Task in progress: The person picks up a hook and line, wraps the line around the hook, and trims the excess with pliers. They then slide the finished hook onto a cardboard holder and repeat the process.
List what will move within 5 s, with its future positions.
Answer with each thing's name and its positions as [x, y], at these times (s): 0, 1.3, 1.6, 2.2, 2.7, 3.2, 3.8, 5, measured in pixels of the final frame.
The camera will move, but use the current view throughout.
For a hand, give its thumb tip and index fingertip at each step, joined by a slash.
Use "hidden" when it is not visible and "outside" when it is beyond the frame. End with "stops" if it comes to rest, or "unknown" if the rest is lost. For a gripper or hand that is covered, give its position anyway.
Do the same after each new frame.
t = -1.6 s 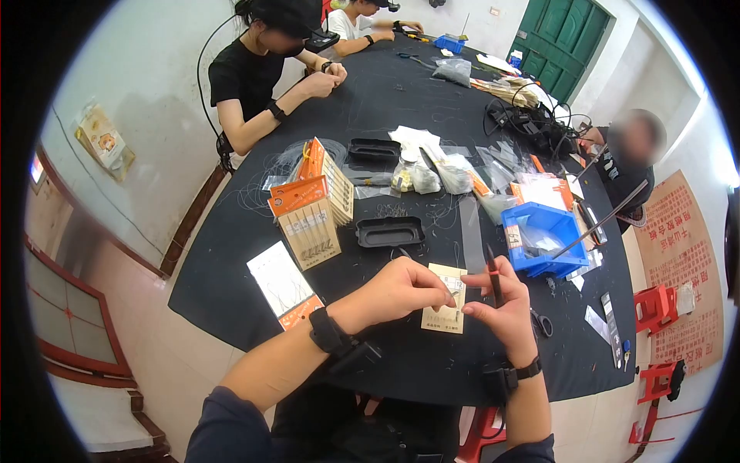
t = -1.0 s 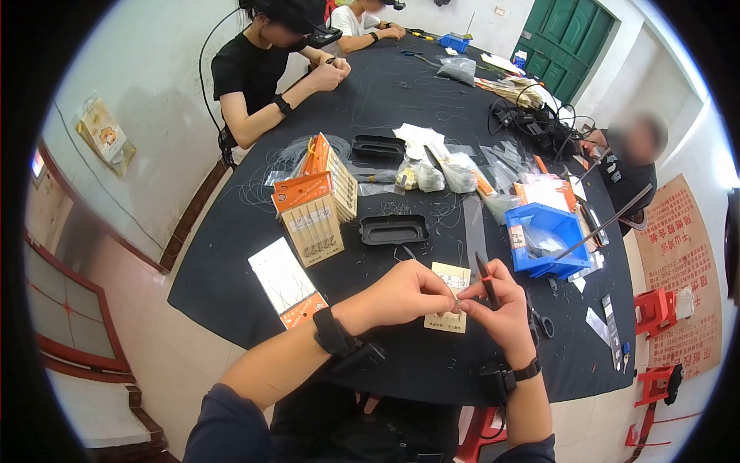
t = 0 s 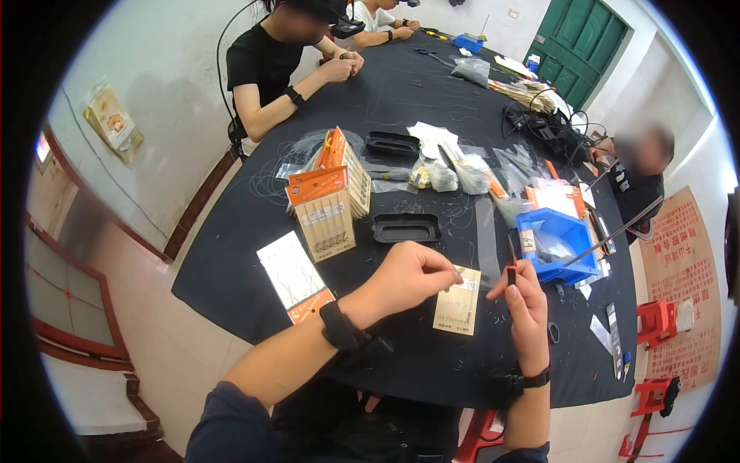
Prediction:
red-handled pliers: [512, 271] [487, 285] [487, 285] [479, 292] [481, 298] [475, 302] stops
right hand: [507, 288]/[494, 297] [476, 310]/[486, 302] [476, 310]/[485, 301] [479, 308]/[482, 319] [488, 305]/[499, 335] [487, 304]/[501, 336] [496, 299]/[512, 334] [495, 301]/[510, 336]

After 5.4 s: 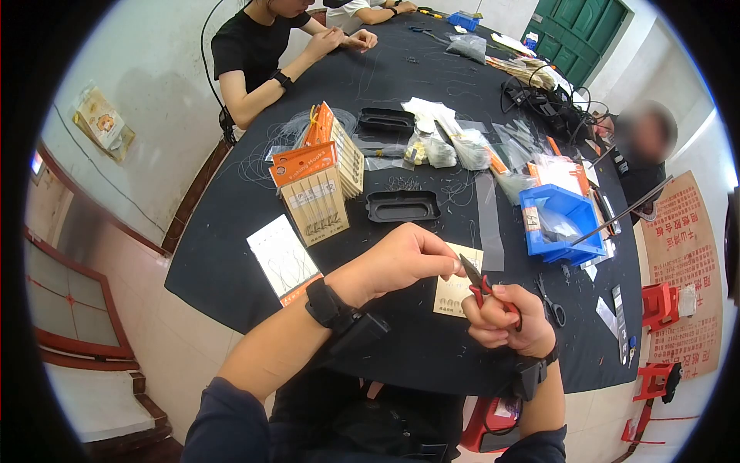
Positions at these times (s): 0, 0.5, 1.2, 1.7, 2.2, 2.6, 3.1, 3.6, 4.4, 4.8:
red-handled pliers: [482, 287] [483, 287] [479, 284] [541, 249] [509, 270] [508, 274] [510, 278] [510, 278] [518, 265] [513, 277]
small fishing hook with line: [459, 259] [459, 260] [456, 258] [469, 276] [471, 291] stops
left hand: [458, 264]/[462, 269] [456, 267]/[460, 270] [452, 264]/[453, 269] [458, 280]/[462, 286] [457, 296]/[463, 298] [460, 299]/[463, 303] [462, 300]/[466, 307] stops
right hand: [500, 283]/[519, 320] [501, 279]/[522, 317] [493, 284]/[515, 318] [501, 279]/[502, 263] [476, 299]/[480, 279] [478, 302]/[479, 284] [479, 300]/[481, 286] [478, 301]/[479, 284] [480, 302]/[485, 278] [477, 304]/[483, 287]

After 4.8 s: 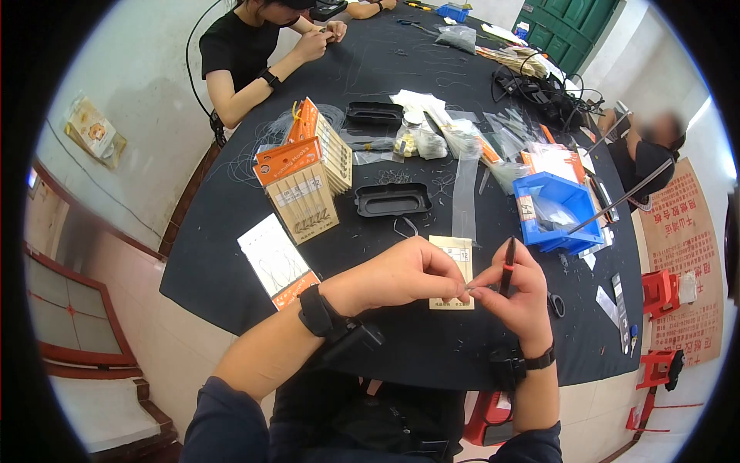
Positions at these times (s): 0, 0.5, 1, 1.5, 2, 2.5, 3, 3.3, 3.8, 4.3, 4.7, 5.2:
red-handled pliers: [508, 269] [510, 272] [512, 251] [499, 267] [507, 277] [506, 279] [505, 267] [506, 252] [498, 261] [488, 268] stops
small fishing hook with line: [467, 289] [470, 292] [462, 260] [469, 285] [472, 296] [473, 298] [472, 291] [456, 246] [457, 245] [462, 251] stops
left hand: [459, 292]/[463, 301] [462, 296]/[464, 304] [449, 266]/[455, 270] [458, 292]/[464, 292] [465, 303]/[464, 308] [467, 306]/[470, 317] [464, 296]/[468, 307] [446, 249]/[454, 255] [445, 249]/[453, 250] [449, 259]/[456, 258] stops
right hand: [472, 297]/[477, 280] [470, 297]/[478, 281] [489, 273]/[494, 274] [471, 296]/[472, 269] [474, 302]/[476, 285] [474, 303]/[477, 287] [476, 298]/[477, 285] [494, 267]/[492, 276] [485, 287]/[495, 283] [482, 292]/[488, 291] [481, 292]/[488, 295] [481, 293]/[486, 298]

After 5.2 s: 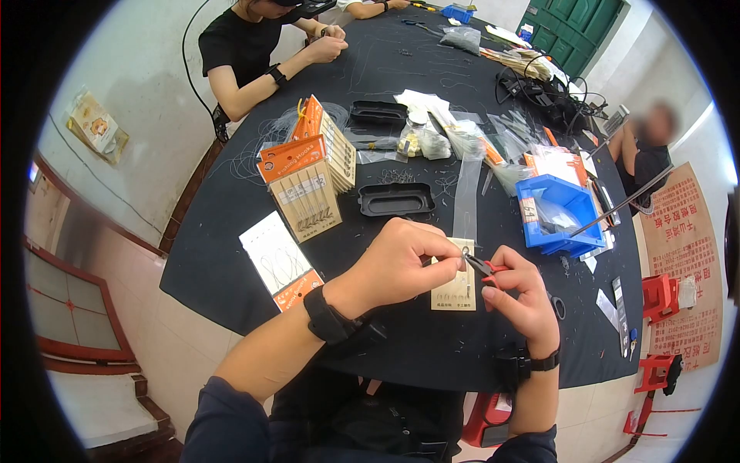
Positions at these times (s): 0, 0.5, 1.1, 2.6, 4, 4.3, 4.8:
red-handled pliers: [490, 272] [489, 273] [487, 272] [480, 285] [480, 285] [478, 283] [548, 249]
right hand: [483, 295]/[488, 300] [482, 295]/[488, 302] [483, 293]/[489, 304] [496, 277]/[517, 317] [494, 273]/[525, 305] [495, 277]/[524, 309] [540, 261]/[547, 292]

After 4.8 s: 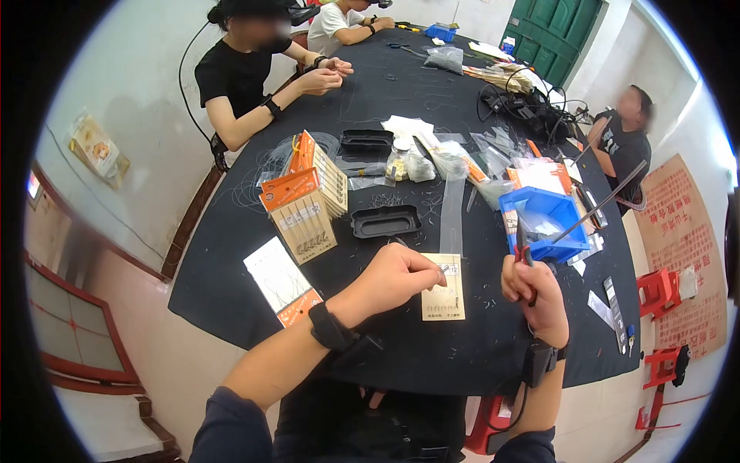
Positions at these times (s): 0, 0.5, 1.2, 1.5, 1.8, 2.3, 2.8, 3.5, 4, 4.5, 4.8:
red-handled pliers: [524, 256] [501, 253] [485, 259] stops
small fishing hook with line: [444, 270] [450, 275] [453, 289] [455, 297] [453, 299] [450, 299] [453, 292] [456, 295] [459, 295] [458, 294] [455, 280]
left hand: [434, 277]/[440, 282] [442, 276]/[448, 285] [445, 292]/[451, 298] [444, 301]/[450, 309] [442, 303]/[448, 311] [441, 305]/[447, 311] [442, 297]/[447, 304] [450, 300]/[457, 308] [453, 297]/[458, 306] [451, 301]/[457, 307] [444, 285]/[450, 291]
right hand: [518, 267]/[528, 296] [493, 277]/[505, 278] [475, 292]/[481, 270] [463, 302]/[464, 289] [462, 302]/[462, 293] [462, 304]/[464, 296] [466, 293]/[470, 283] [459, 298]/[462, 289] [461, 296]/[467, 290] [460, 297]/[464, 288] [492, 274]/[495, 261]

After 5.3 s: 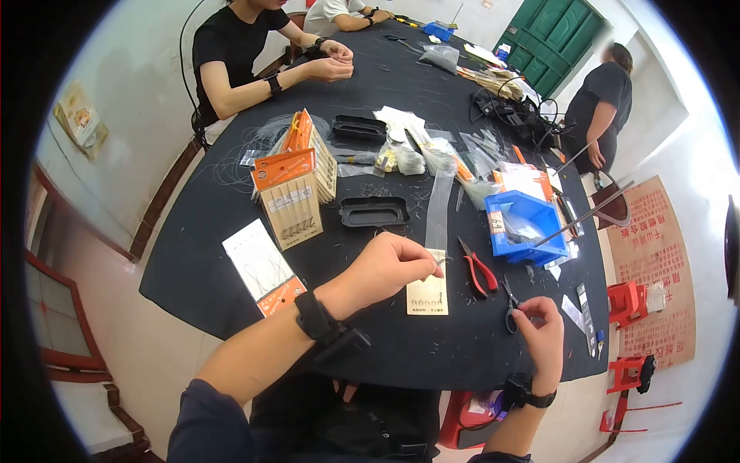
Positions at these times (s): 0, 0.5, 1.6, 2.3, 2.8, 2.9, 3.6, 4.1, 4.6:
black scissors: [512, 306] [512, 306] [512, 306] [515, 304] [536, 307] [534, 303] [478, 250] [469, 269] [509, 245]
small fishing hook with line: [443, 262] [445, 292] [446, 296] [443, 292] [445, 279] [445, 276] [434, 247] stops
left hand: [433, 268]/[439, 274] [435, 295]/[439, 301] [435, 298]/[437, 305] [434, 294]/[438, 303] [436, 283]/[440, 290] [436, 279]/[440, 286] [423, 251]/[429, 250] [424, 249]/[431, 248] [426, 256]/[429, 253]
right hand: [516, 315]/[524, 309] [447, 303]/[454, 286] [461, 295]/[467, 290] [510, 326]/[529, 314] [534, 321]/[527, 316] [534, 323]/[522, 310] [450, 274]/[475, 248] [453, 288]/[476, 274] [476, 257]/[491, 242]

